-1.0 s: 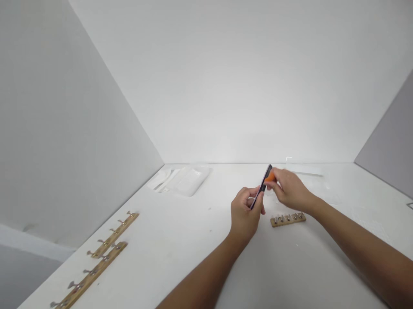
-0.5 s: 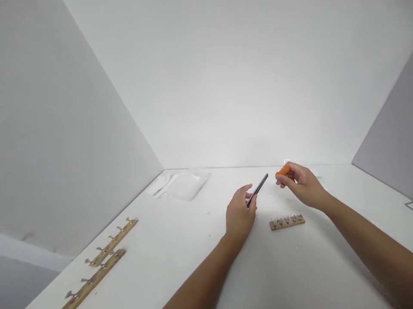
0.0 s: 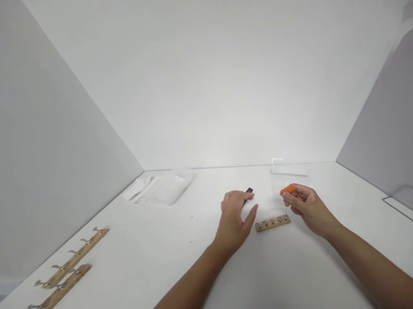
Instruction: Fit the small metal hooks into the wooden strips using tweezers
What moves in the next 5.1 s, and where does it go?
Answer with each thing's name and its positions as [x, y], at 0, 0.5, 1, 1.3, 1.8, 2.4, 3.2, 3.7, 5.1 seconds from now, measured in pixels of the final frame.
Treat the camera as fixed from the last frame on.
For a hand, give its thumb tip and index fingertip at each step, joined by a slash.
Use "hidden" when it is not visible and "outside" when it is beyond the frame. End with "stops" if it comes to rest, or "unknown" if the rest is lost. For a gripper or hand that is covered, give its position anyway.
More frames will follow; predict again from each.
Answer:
black nail file: [245, 198] [239, 206] stops
small artificial nail tip: [281, 194] [271, 208] [269, 211] [268, 211] [272, 215] hidden hidden hidden hidden
left hand: [252, 205]/[253, 198] [269, 212]/[271, 213] [270, 212]/[268, 215] [268, 209]/[266, 216] [273, 213]/[260, 213] [267, 222]/[265, 218] [266, 223]/[267, 221] stops
right hand: [282, 194]/[283, 200] [272, 205]/[276, 217] [270, 208]/[275, 226] [272, 212]/[275, 189] [274, 219]/[280, 203] [283, 218]/[286, 210] [284, 217]/[286, 209] [285, 217]/[288, 209] [283, 216]/[286, 218]

